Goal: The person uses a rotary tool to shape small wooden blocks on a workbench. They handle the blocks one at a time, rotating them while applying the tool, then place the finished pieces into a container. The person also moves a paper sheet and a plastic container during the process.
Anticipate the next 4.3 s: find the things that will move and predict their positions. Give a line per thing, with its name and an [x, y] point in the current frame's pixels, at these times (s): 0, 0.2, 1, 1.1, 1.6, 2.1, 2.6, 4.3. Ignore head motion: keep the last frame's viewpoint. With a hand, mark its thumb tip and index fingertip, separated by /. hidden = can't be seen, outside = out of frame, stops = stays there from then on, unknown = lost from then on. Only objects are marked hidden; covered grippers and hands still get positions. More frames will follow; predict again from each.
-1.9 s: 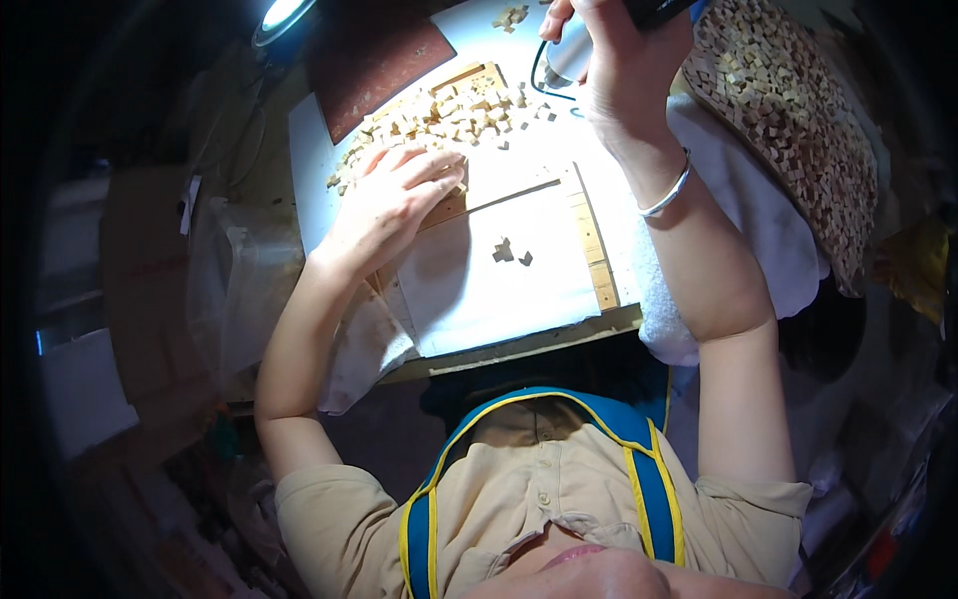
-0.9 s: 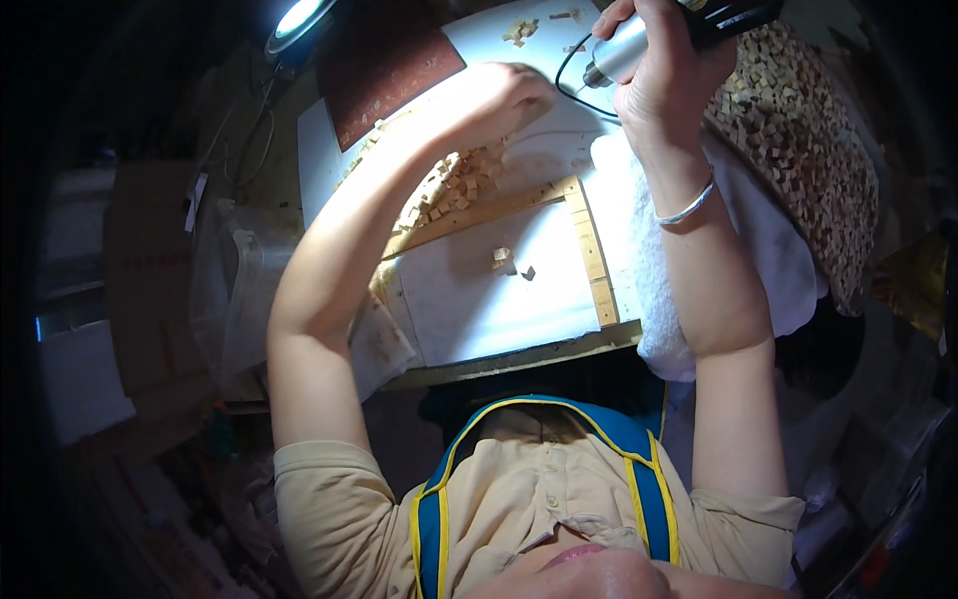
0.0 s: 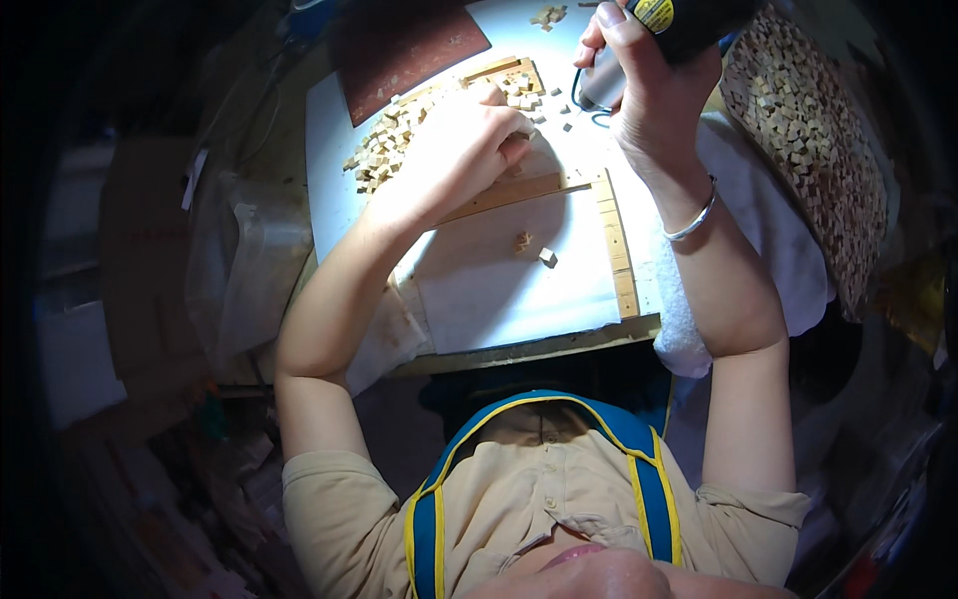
black and silver rotary tool: [659, 33] [659, 37] [609, 79] [607, 83] [636, 94] [614, 93] [578, 96] [640, 59]
small wooden block: hidden hidden [534, 184] [536, 187] [537, 187] [538, 188] [539, 187] [564, 248]
left hand: [518, 148]/[514, 142] [527, 134]/[509, 135] [533, 201]/[521, 182] [533, 200]/[521, 184] [533, 201]/[521, 185] [536, 197]/[521, 185] [537, 200]/[510, 188] [530, 199]/[535, 183]
right hand: [605, 22]/[632, 13] [602, 21]/[629, 12] [517, 119]/[539, 72] [516, 125]/[535, 75] [528, 173]/[512, 158] [515, 159]/[503, 116] [499, 149]/[502, 95] [576, 49]/[579, 35]

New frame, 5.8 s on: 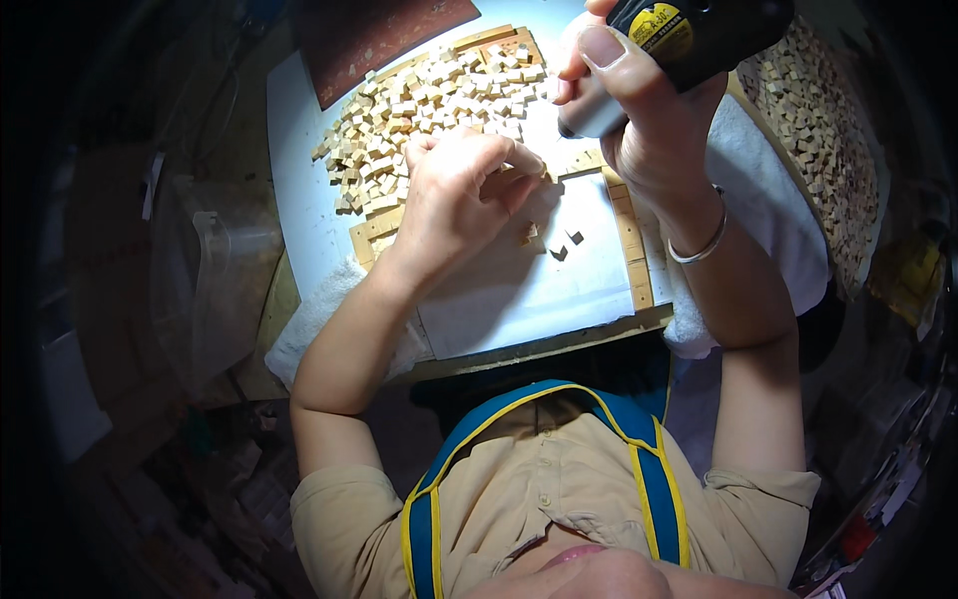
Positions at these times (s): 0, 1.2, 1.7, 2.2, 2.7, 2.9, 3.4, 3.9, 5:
black and silver rotary tool: [671, 48] [666, 43] [670, 45] [668, 42] [658, 46] [646, 46] [628, 52] [636, 47] [620, 62]
left hand: [530, 187]/[528, 176] [526, 178]/[524, 165] [539, 182]/[526, 150] [540, 177]/[541, 168] [535, 190]/[528, 177] [545, 188]/[532, 172] [539, 184]/[535, 171] [534, 178]/[540, 162] [542, 196]/[526, 172]
right hand: [577, 51]/[596, 9] [580, 53]/[601, 11] [574, 57]/[598, 11] [580, 48]/[602, 11] [573, 66]/[596, 18] [558, 79]/[586, 17] [525, 100]/[600, 19] [542, 82]/[576, 32] [524, 134]/[565, 28]

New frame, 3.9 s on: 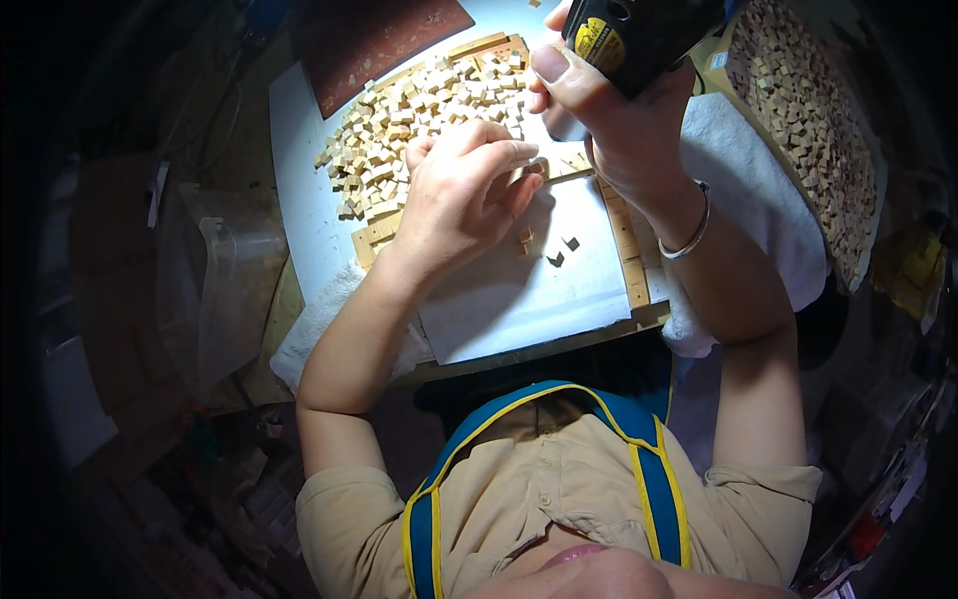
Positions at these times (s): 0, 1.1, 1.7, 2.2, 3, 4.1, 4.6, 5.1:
black and silver rotary tool: [620, 48] [605, 64] [589, 64] [579, 69] [567, 70] [535, 61] [630, 48] [641, 33]
left hand: [529, 181]/[535, 165] [538, 198]/[521, 176] [541, 190]/[526, 172] [541, 186]/[525, 169] [541, 184]/[525, 170] [541, 184]/[526, 164] [544, 191]/[525, 174] [535, 203]/[529, 183]
right hand: [531, 87]/[561, 36] [515, 137]/[551, 33] [506, 103]/[517, 52] [500, 108]/[508, 62] [492, 112]/[495, 70] [477, 120]/[483, 89] [539, 65]/[546, 30] [567, 35]/[568, 34]

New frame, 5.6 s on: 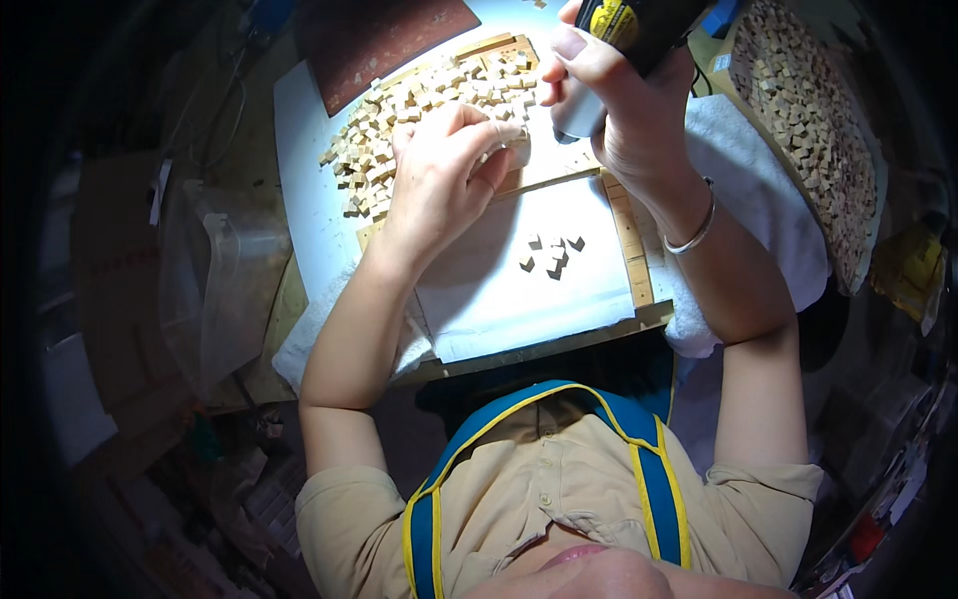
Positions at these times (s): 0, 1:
black and silver rotary tool: [623, 33] [592, 43]
small wooden block: [518, 148] [543, 171]
left hand: [511, 166]/[519, 143] [542, 188]/[530, 172]
right hand: [555, 51]/[563, 37] [543, 86]/[554, 18]

